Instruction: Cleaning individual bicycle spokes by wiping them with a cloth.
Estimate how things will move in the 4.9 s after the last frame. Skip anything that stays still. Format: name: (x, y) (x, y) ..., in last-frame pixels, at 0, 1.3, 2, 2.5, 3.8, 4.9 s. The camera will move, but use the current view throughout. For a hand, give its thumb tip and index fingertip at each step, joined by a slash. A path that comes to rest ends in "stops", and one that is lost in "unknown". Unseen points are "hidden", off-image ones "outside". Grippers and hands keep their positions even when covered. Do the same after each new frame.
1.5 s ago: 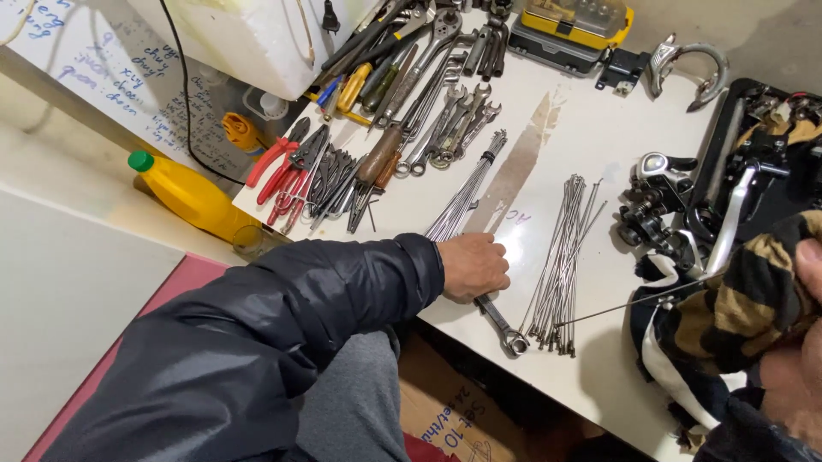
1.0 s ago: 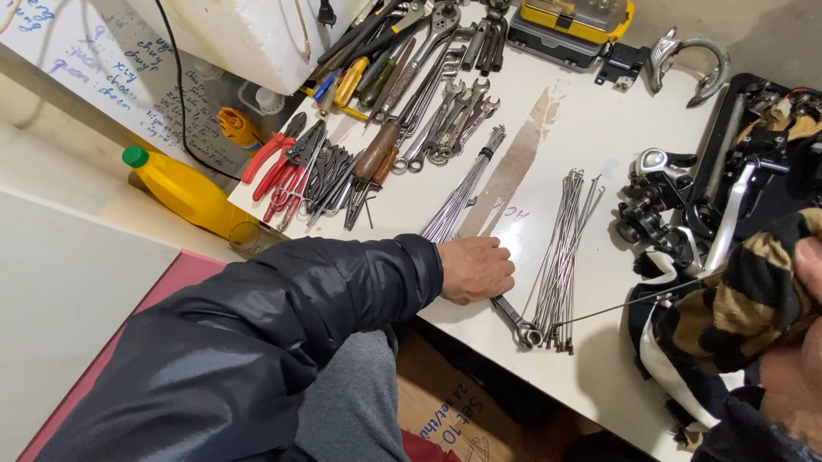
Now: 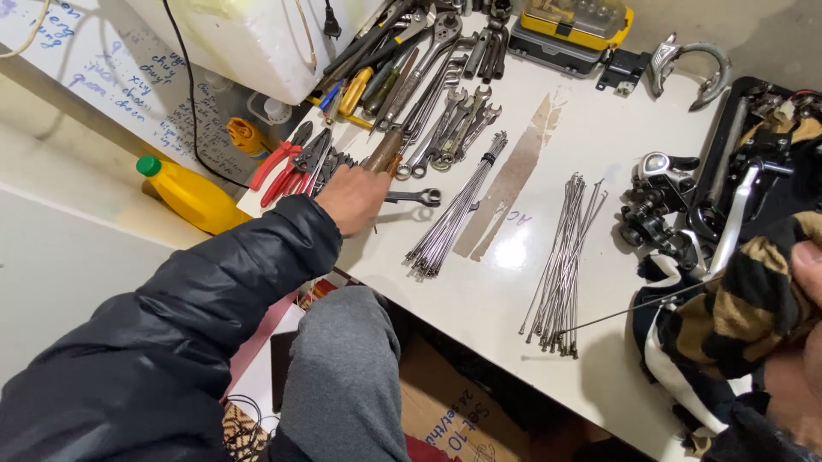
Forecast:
steel combination wrench: (393, 196) (426, 130) (429, 152) stops
thin metal bicycle spoke: (687, 287) (708, 256) (739, 237) (784, 217) (771, 239) outside
tan and black striped cloth: (748, 295) (755, 277) (745, 270) (737, 267) (819, 278) (725, 270)
left hand: (371, 199)/(376, 199) (406, 161)/(404, 160) (607, 259)/(607, 259) (644, 253)/(663, 256) (629, 257)/(638, 255) (646, 248)/(654, 240)
right hand: (794, 249)/(775, 234) (812, 233)/outside outside (805, 225)/(809, 210) outside (769, 237)/(790, 210)

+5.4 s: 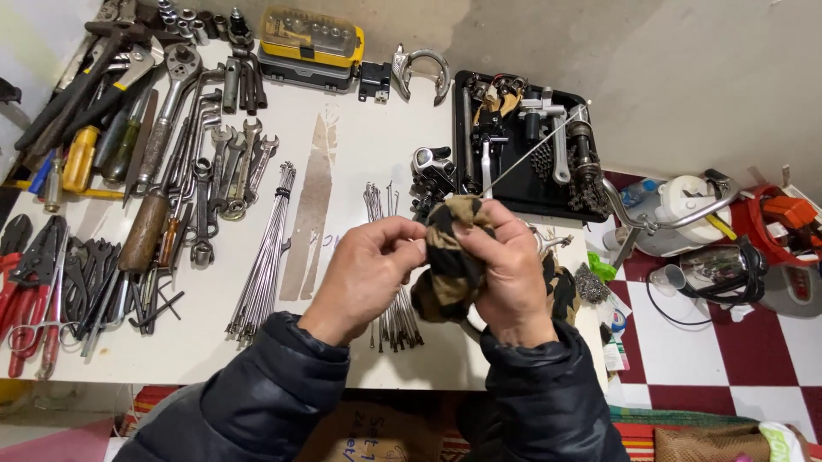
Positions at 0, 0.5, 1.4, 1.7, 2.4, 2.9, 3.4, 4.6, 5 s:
thin metal bicycle spoke: (506, 172) (504, 215) (393, 216) (372, 195) (391, 192) (348, 171) (332, 173) (360, 168) (459, 179)
tan and black striped cloth: (452, 257) (506, 239) (410, 279) (404, 278) (407, 259) (398, 269) (396, 273) (413, 248) (440, 255)
left hand: (425, 245)/(432, 241) (440, 258)/(450, 257) (403, 184)/(404, 169) (376, 175)/(378, 161) (395, 194)/(397, 181) (367, 168)/(348, 180) (331, 155)/(331, 132) (373, 171)/(377, 161) (414, 235)/(424, 228)
right hand: (466, 227)/(467, 207) (526, 200)/(527, 181) (398, 275)/(390, 254) (399, 272)/(392, 260) (405, 258)/(402, 244) (397, 268)/(390, 253) (396, 271)/(389, 257) (413, 244)/(403, 228) (447, 221)/(452, 202)

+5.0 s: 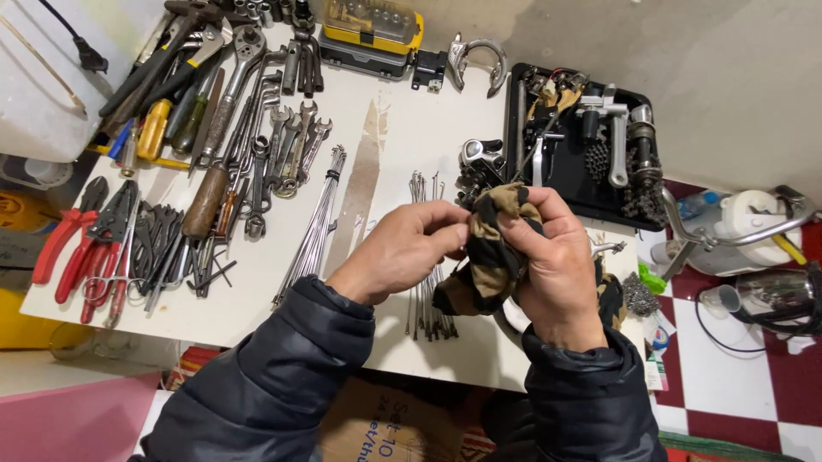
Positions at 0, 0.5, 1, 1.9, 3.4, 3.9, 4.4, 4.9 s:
thin metal bicycle spoke: (519, 171) (573, 148) (542, 208) (577, 193) (564, 214) (548, 205) (516, 221) (516, 215)
tan and black striped cloth: (491, 246) (487, 249) (593, 231) (551, 240) (576, 235) (586, 238) (552, 258) (543, 257)
left hand: (467, 224)/(476, 218) (473, 233)/(485, 222) (438, 246)/(444, 247) (460, 243)/(468, 242) (474, 256)/(484, 248) (455, 222)/(467, 225) (439, 216)/(452, 222) (438, 209)/(451, 214)
right hand: (502, 213)/(508, 193) (508, 216)/(510, 196) (632, 197)/(650, 175) (573, 203)/(576, 178) (618, 197)/(623, 172) (624, 199)/(627, 182) (584, 215)/(583, 207) (579, 213)/(574, 210)

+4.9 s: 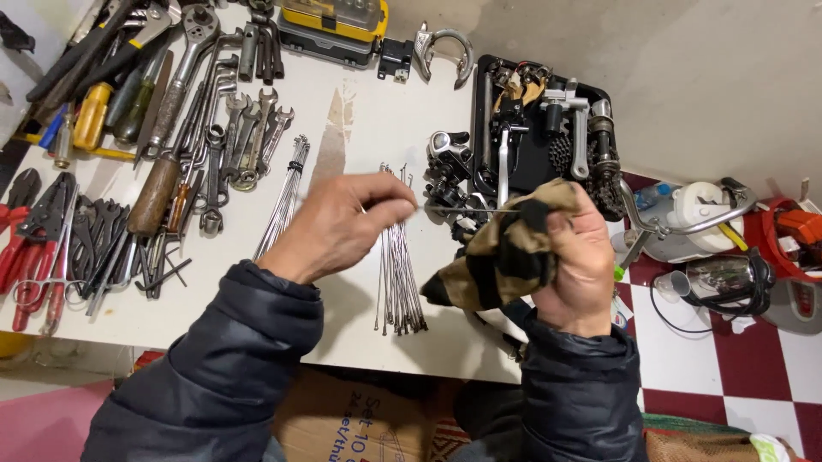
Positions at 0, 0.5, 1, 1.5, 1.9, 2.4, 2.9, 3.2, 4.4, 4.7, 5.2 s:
thin metal bicycle spoke: (482, 210) (488, 204) (481, 176) (486, 200) (491, 189) (506, 201) (513, 193) (548, 196) (566, 194) (475, 210) (477, 192)
tan and black striped cloth: (509, 252) (501, 241) (498, 246) (514, 208) (537, 225) (494, 234) (472, 239) (524, 231) (538, 232) (494, 231) (484, 205)
left hand: (404, 205)/(417, 210) (423, 218)/(435, 227) (416, 206)/(430, 215) (421, 220)/(432, 230) (422, 215)/(434, 223) (442, 230)/(455, 234) (443, 233)/(457, 232) (431, 241)/(442, 241) (446, 236)/(452, 232) (457, 204)/(466, 250) (467, 253)/(472, 248)
right hand: (542, 207)/(538, 204) (543, 204)/(536, 187) (519, 200)/(522, 189) (557, 189)/(571, 173) (609, 184)/(601, 175) (555, 182)/(530, 169) (523, 189)/(502, 184) (586, 182)/(559, 172) (602, 182)/(584, 186) (503, 208)/(502, 195) (488, 213)/(478, 185)

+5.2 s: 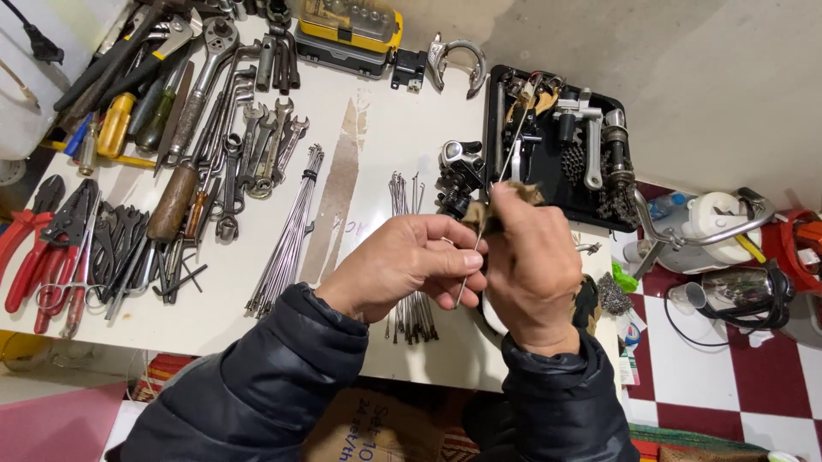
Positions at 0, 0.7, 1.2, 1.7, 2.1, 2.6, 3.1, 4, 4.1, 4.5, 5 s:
thin metal bicycle spoke: (492, 199) (532, 148) (545, 207) (534, 203) (549, 211) (545, 200) (541, 190) (389, 235) (386, 232) (429, 233) (432, 239)
tan and black striped cloth: (498, 212) (498, 213) (529, 224) (514, 225) (550, 221) (496, 238) (570, 224) (489, 277) (484, 278) (505, 243) (501, 244)
left hand: (480, 260)/(485, 254) (462, 241)/(476, 225) (467, 252)/(484, 244) (462, 244)/(472, 247) (470, 237)/(467, 250) (468, 230)/(464, 238) (439, 221)/(435, 229) (452, 229)/(440, 242) (453, 226)/(441, 241) (456, 220)/(451, 243) (468, 226)/(462, 240)
right hand: (502, 219)/(493, 193) (539, 187)/(524, 174) (570, 183)/(575, 169) (545, 195)/(556, 179) (602, 191)/(610, 172) (543, 203)/(555, 178) (632, 192)/(642, 171) (509, 232)/(511, 219) (512, 233)/(514, 217) (546, 212)/(550, 189) (534, 221)/(548, 197)

